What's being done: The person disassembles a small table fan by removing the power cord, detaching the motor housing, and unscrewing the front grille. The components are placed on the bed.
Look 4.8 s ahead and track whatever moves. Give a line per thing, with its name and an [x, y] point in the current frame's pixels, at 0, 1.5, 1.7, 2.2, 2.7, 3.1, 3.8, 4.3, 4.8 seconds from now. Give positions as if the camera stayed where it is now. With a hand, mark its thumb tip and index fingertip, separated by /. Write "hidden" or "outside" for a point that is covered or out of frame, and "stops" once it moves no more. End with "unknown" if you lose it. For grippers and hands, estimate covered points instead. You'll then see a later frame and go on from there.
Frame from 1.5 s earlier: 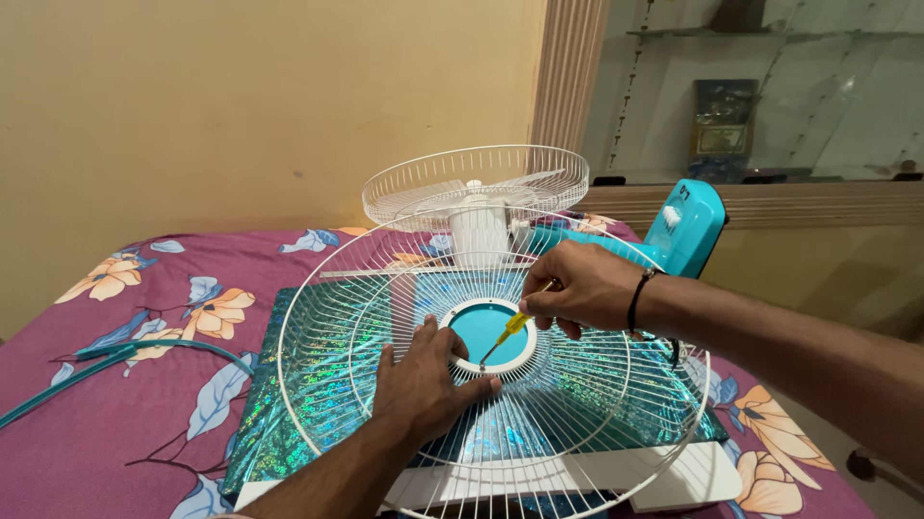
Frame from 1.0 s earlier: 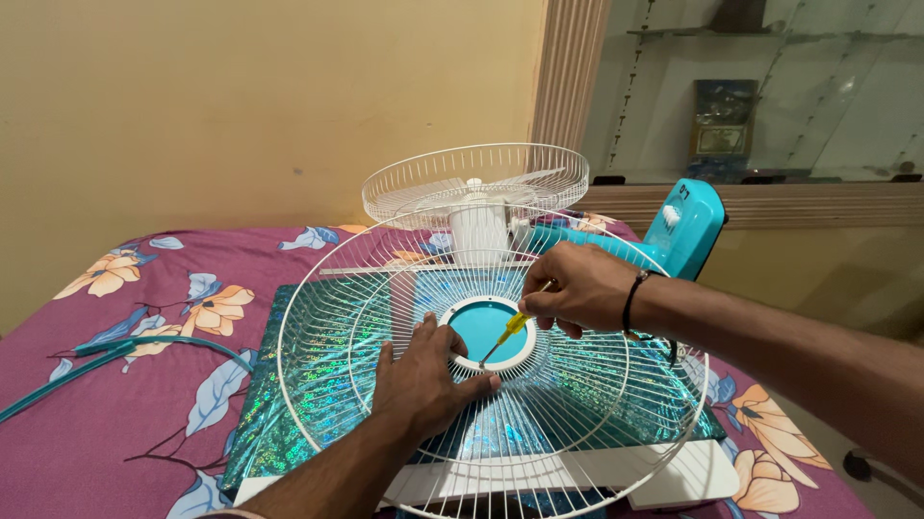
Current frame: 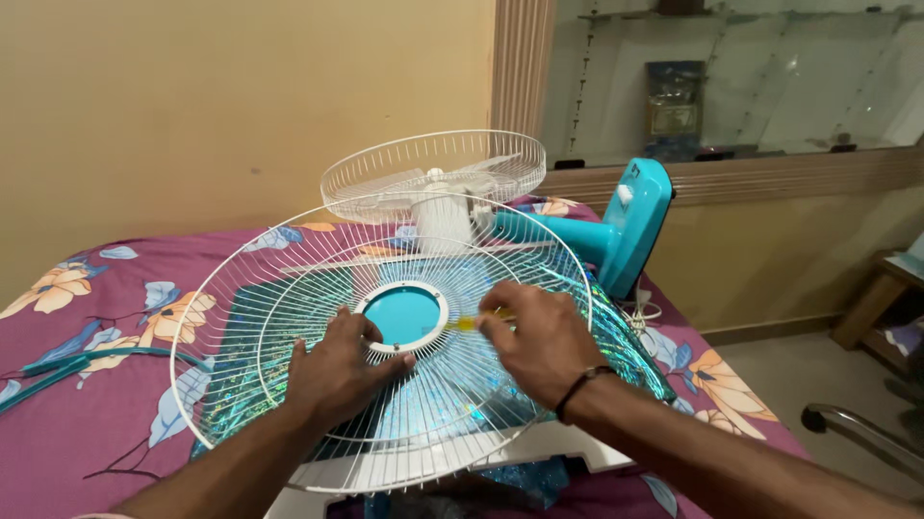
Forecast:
yellow-handled screwdriver: [474, 321] [568, 379] stops
white wire front fan grille with teal hub: [401, 316] [390, 311] [395, 312] [393, 312] [391, 311] [406, 315] [377, 319] stops
left hand: [413, 363]/[374, 343] [437, 328]/[409, 294] [438, 341]/[410, 305] [425, 365]/[404, 329] [422, 368]/[402, 325] [408, 342]/[384, 299] [211, 349]/[220, 325] [431, 326]/[436, 299] [467, 336]/[456, 303]
right hand: [483, 317]/[486, 310] [629, 381]/[649, 388] [641, 384]/[651, 388] [638, 370]/[642, 363] [640, 360]/[643, 366] [598, 284]/[602, 286] [304, 395]/[320, 387] [666, 461]/[675, 459] outside

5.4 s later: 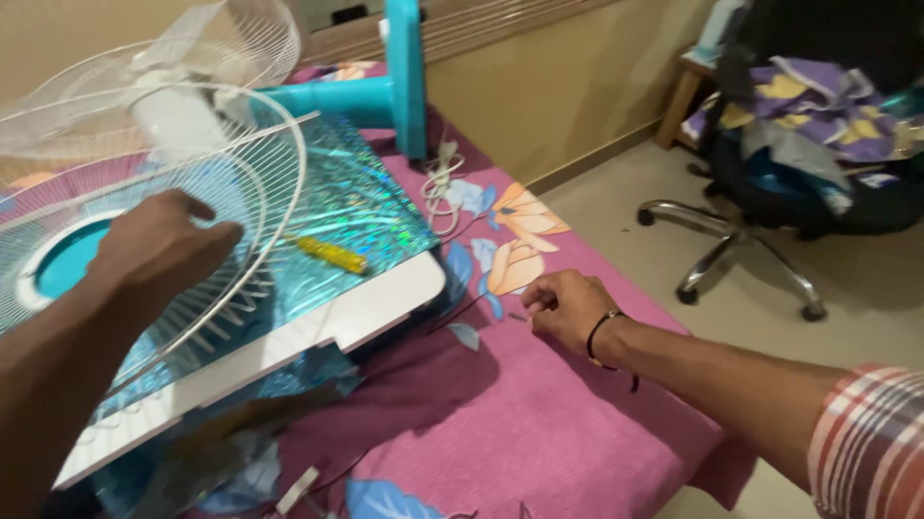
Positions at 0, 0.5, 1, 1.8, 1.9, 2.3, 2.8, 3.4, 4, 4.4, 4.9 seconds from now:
yellow-handled screwdriver: [323, 251] [323, 251] [323, 251] [379, 126] [347, 93] [131, 156] [108, 212] [100, 222] [89, 218] [88, 215] [54, 223]
white wire front fan grille with teal hub: [84, 259] [84, 259] [84, 259] [119, 248] [121, 246] [129, 244] [116, 238] [128, 249] [133, 246] [141, 247] [143, 245]
left hand: [231, 239]/[206, 222] [229, 247]/[184, 230] [191, 302]/[139, 294] [183, 317]/[132, 280] [180, 318]/[131, 280] [169, 324]/[126, 274] [164, 324]/[131, 275] [156, 337]/[143, 284] [168, 332]/[73, 265] [171, 336]/[82, 266] [172, 333]/[88, 263]
right hand: [539, 319]/[532, 305] [548, 284]/[541, 272] [352, 158]/[361, 143] [405, 150]/[417, 149] [368, 107]/[379, 99] [163, 145]/[168, 135] [129, 196]/[143, 189] [115, 195]/[127, 184] [109, 189]/[117, 179] [106, 190]/[112, 179] [43, 186]/[88, 180]

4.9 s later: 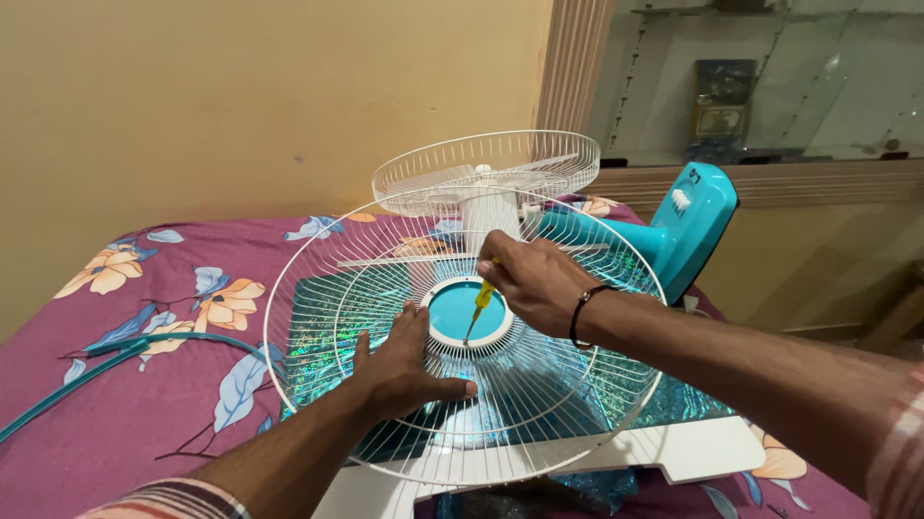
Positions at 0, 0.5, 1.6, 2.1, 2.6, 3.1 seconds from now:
right hand: [478, 266]/[495, 268] [470, 268]/[470, 266] [462, 283]/[487, 270] [475, 281]/[488, 288] [490, 284]/[514, 293] [496, 292]/[496, 276]

